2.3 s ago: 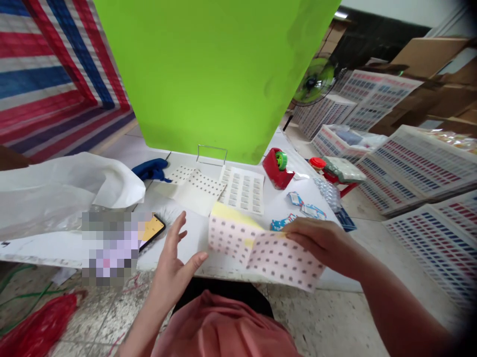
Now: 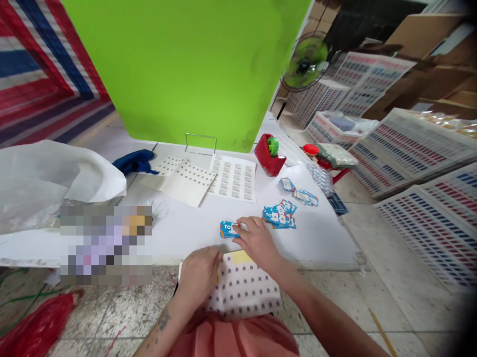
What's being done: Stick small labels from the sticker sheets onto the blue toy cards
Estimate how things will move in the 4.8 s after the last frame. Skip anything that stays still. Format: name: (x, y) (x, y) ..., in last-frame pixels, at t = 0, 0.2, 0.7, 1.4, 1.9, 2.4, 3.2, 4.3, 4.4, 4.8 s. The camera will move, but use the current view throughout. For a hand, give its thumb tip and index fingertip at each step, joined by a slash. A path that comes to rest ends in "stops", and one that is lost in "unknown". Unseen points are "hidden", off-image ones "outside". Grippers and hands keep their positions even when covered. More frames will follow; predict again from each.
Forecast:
right hand: (234, 238)/(232, 227) (236, 235)/(232, 233) (238, 237)/(231, 234) (242, 251)/(234, 243) (236, 258)/(225, 250) (234, 256)/(227, 248) (233, 256)/(227, 248) (235, 257)/(229, 259) (237, 258)/(230, 261) (247, 229)/(245, 230)

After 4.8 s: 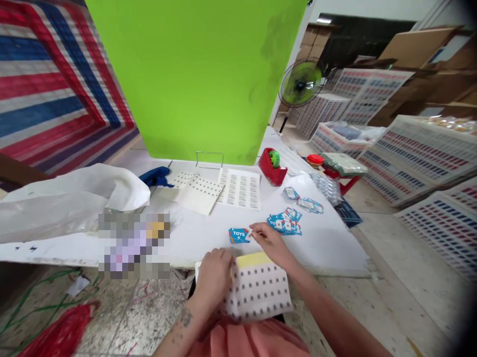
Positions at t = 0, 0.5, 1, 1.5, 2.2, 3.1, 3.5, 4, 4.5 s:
blue toy card: (239, 235) (239, 235) (239, 235) (239, 235) (239, 233) (261, 221) (279, 218) (280, 220) hidden
left hand: (229, 260)/(231, 264) (237, 256)/(241, 254) (240, 257)/(242, 254) (241, 256)/(242, 254) (241, 255)/(243, 251) (233, 262)/(241, 264) (231, 263)/(239, 266) (229, 265)/(238, 270) (229, 258)/(235, 263)
right hand: (254, 233)/(252, 235) (247, 228)/(246, 232) (245, 230)/(246, 233) (245, 229)/(245, 233) (246, 229)/(244, 232) (264, 219)/(269, 222) (281, 217)/(284, 215) (285, 218)/(283, 218) (268, 228)/(263, 226)

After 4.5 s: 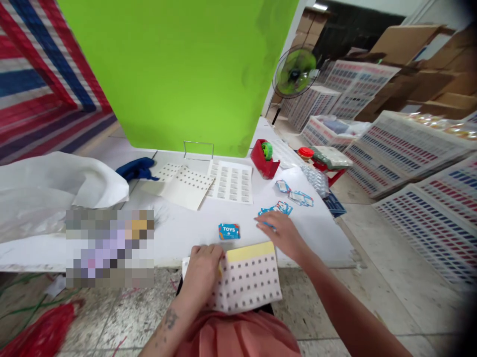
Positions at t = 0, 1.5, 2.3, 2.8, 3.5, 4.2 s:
sticker sheet with yellow backing: (233, 280) (239, 282) (243, 280) (243, 281) (240, 287) (238, 285)
blue toy card: (229, 231) (229, 231) (229, 231) (229, 231) (231, 227) (266, 215)
left hand: (217, 257)/(223, 261) (226, 255)/(227, 257) (230, 253)/(232, 250) (231, 252)/(232, 251) (231, 259)/(231, 260) (224, 259)/(227, 266)
right hand: (258, 224)/(253, 222) (241, 231)/(239, 231) (235, 225)/(234, 230) (234, 225)/(234, 229) (236, 226)/(236, 226) (269, 214)/(268, 214)

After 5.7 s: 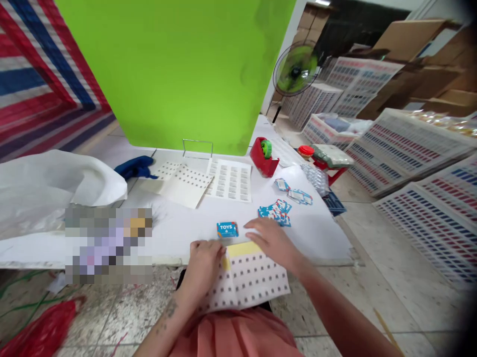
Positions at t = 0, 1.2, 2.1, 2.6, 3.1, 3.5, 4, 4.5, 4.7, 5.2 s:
blue toy card: (227, 229) (227, 229) (227, 229) (227, 229) (228, 226) (229, 229) (232, 220) (254, 216) (266, 211) hidden
left hand: (221, 247)/(222, 255) (220, 251)/(222, 257) (229, 253)/(232, 249) (229, 249)/(232, 247) (226, 255)/(230, 254) (223, 255)/(227, 256) (221, 256)/(227, 258) (220, 257)/(224, 262) (218, 254)/(221, 260) (223, 250)/(223, 255)
right hand: (249, 232)/(244, 229) (239, 229)/(237, 230) (231, 223)/(231, 225) (231, 223)/(230, 226) (231, 224)/(232, 224) (231, 226)/(232, 226) (235, 219)/(238, 220) (257, 215)/(254, 215) (267, 213)/(263, 207) (235, 250)/(234, 250)

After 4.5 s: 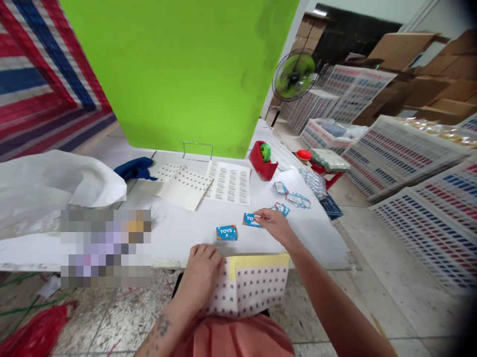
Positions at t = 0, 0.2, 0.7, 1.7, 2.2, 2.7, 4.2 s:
blue toy card: (253, 219) (266, 214) hidden hidden hidden hidden hidden
left hand: (219, 260)/(222, 265) (217, 257)/(220, 263) (222, 252)/(222, 258) (221, 255)/(223, 259) (227, 257)/(232, 252) (227, 256)/(232, 252) (222, 266)/(228, 265)
right hand: (256, 218)/(253, 218) (266, 216)/(262, 210) (234, 253)/(233, 253) (239, 233)/(237, 234) (232, 226)/(231, 230) (231, 226)/(230, 229) (232, 227)/(236, 225)

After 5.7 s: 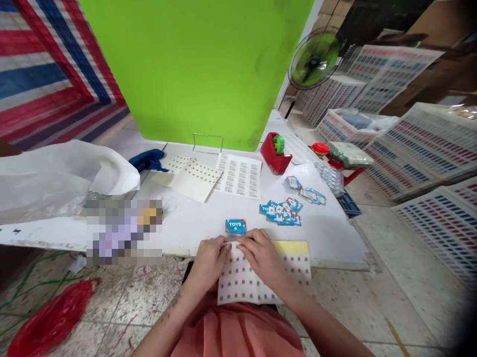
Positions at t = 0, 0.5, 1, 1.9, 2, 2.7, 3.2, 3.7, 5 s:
blue toy card: (236, 226) (236, 226) (236, 226) (236, 226) (236, 226) (238, 224) (255, 221) hidden hidden
left hand: (229, 243)/(230, 251) (228, 242)/(231, 250) (228, 246)/(231, 253) (235, 252)/(242, 246) (236, 251)/(242, 245) (229, 257)/(237, 256) (224, 257)/(232, 263) (227, 245)/(228, 250) (231, 255)/(234, 260)
right hand: (242, 245)/(233, 238) (243, 247)/(237, 236) (251, 225)/(249, 226) (242, 220)/(242, 223) (242, 220)/(242, 223) (243, 221)/(244, 222) (257, 220)/(258, 210) (244, 244)/(236, 237) (247, 220)/(245, 223)

